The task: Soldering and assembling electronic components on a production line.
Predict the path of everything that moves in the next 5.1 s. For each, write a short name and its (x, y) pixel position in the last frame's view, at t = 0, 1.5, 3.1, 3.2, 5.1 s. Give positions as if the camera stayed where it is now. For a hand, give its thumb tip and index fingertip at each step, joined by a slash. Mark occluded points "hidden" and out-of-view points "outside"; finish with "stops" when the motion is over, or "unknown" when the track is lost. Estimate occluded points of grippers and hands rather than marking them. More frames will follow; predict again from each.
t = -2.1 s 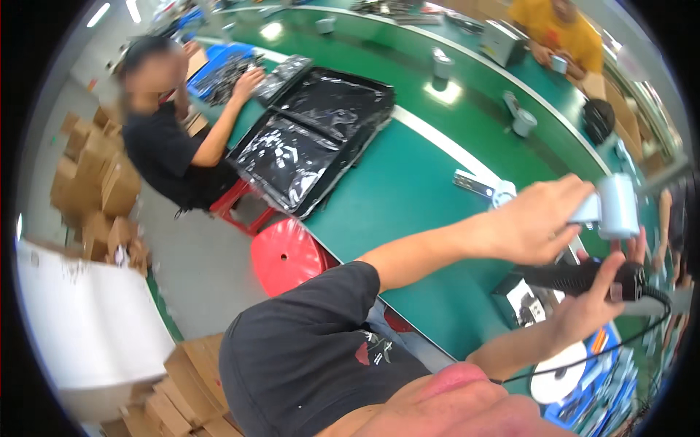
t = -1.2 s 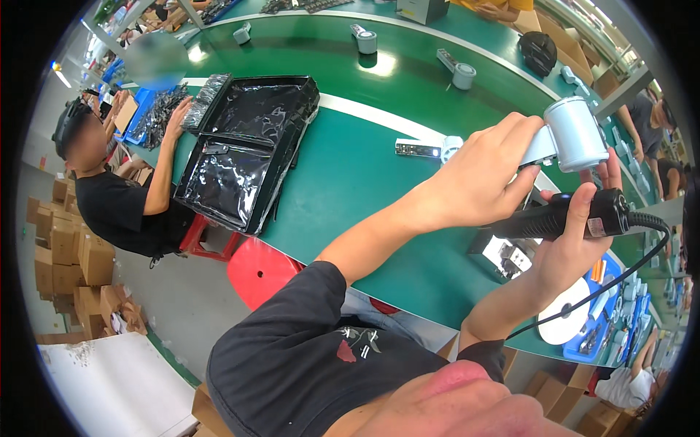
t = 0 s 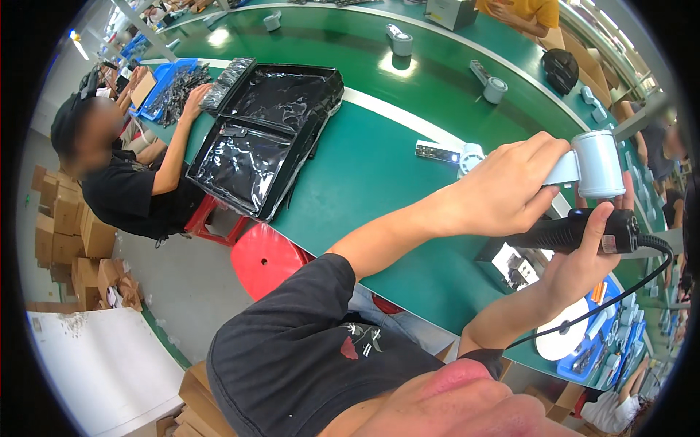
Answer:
black corded electric screwdriver: (571, 234) (583, 226) (576, 226) (576, 227) (569, 231)
right hand: (608, 199)/(623, 177) (590, 189)/(614, 172) (586, 184)/(615, 170) (589, 185)/(618, 171) (604, 195)/(617, 173)

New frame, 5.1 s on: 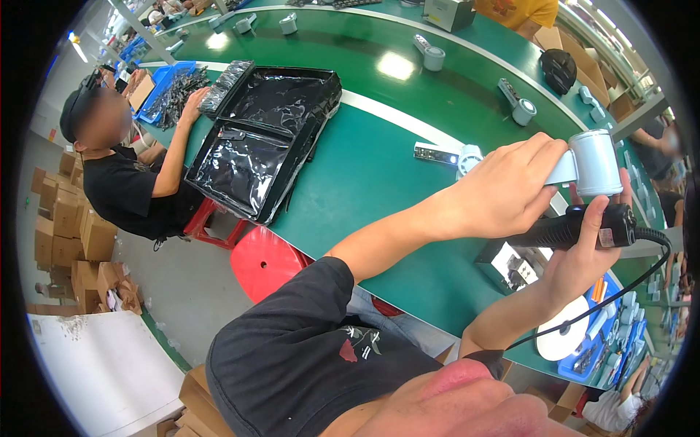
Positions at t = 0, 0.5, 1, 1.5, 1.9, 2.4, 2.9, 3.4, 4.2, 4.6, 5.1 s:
black corded electric screwdriver: (569, 231) (568, 231) (569, 231) (568, 231) (571, 228) (570, 224) (563, 222) (556, 222) (565, 222) (565, 225) (568, 237)
right hand: (604, 194)/(616, 172) (604, 194)/(617, 172) (604, 195)/(616, 173) (602, 192)/(618, 172) (599, 187)/(613, 168) (596, 182)/(608, 163) (595, 178)/(607, 161) (596, 179)/(608, 161) (598, 183)/(610, 166) (601, 185)/(614, 168) (607, 207)/(610, 197)

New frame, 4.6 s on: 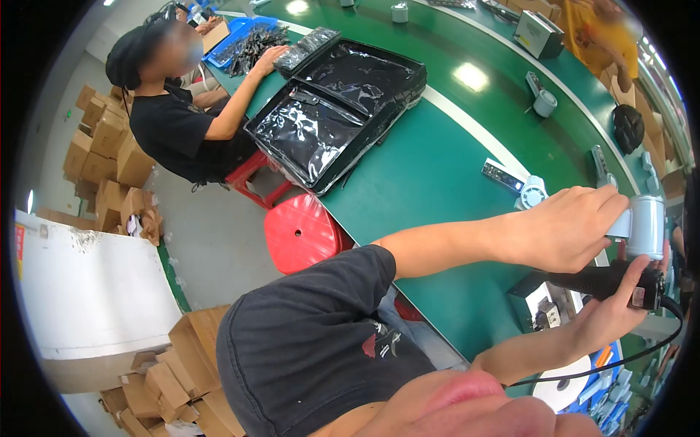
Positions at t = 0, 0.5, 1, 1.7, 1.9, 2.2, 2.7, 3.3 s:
light blue handheld fan: (634, 225) (640, 236) (642, 256) (610, 184) (611, 176) (623, 202) (560, 129) (578, 156)
black corded electric screwdriver: (604, 282) (602, 295) (606, 310) (612, 267) (609, 261) (608, 269) (621, 309) (627, 337)
left hand: (599, 242)/(617, 209) (602, 254)/(623, 222) (601, 268)/(633, 231) (610, 201)/(625, 160) (597, 188)/(608, 153) (600, 216)/(610, 187) (565, 140)/(558, 138) (573, 157)/(571, 143)
right hand: (646, 255)/(659, 242) (644, 278)/(648, 269) (646, 290)/(667, 276) (643, 234)/(655, 222) (641, 227)/(654, 219) (642, 232)/(654, 227) (663, 294)/(668, 291) unknown

